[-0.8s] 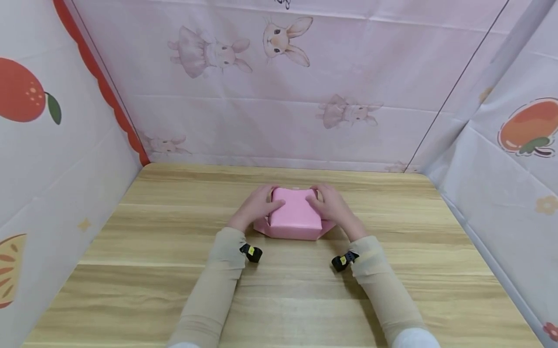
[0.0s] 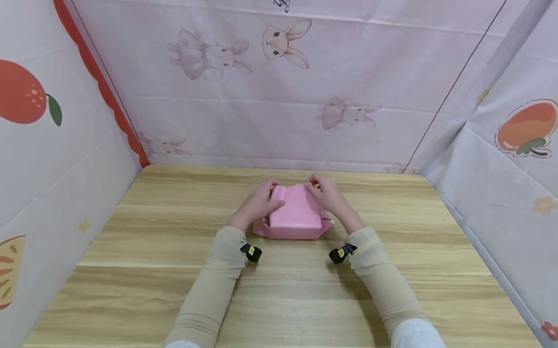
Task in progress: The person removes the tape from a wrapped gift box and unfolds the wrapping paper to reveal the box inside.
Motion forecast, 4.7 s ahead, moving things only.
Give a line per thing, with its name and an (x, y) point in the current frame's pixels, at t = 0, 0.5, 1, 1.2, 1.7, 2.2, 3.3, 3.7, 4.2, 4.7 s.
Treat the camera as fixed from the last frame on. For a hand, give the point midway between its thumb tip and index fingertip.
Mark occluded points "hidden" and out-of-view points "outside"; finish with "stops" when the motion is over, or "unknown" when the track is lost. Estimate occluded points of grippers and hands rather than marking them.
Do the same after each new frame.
pink wrapping paper: (295, 214) (295, 212) (294, 216) (295, 222) (299, 247) (295, 254) (295, 251) (296, 248) stops
left hand: (279, 193) (276, 186) (274, 196) (272, 211) (273, 261) (266, 279) (272, 265) (267, 240) (269, 232) (268, 226)
right hand: (302, 185) (302, 183) (315, 201) (321, 217) (322, 257) (310, 274) (310, 259) (314, 243) stops

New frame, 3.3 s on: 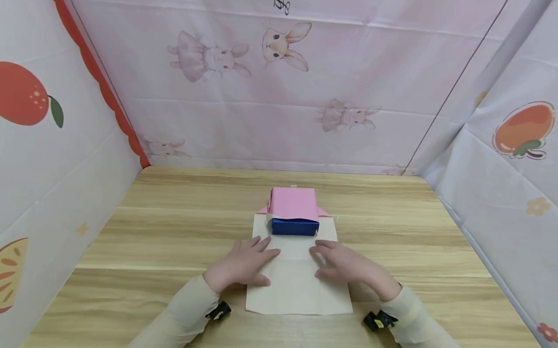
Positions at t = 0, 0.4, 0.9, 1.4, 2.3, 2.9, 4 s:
left hand: (272, 265) (267, 241) (269, 233) (268, 227) (260, 208) (263, 193) (272, 181)
right hand: (309, 260) (313, 244) (314, 240) (315, 240) (324, 227) (329, 214) (325, 184)

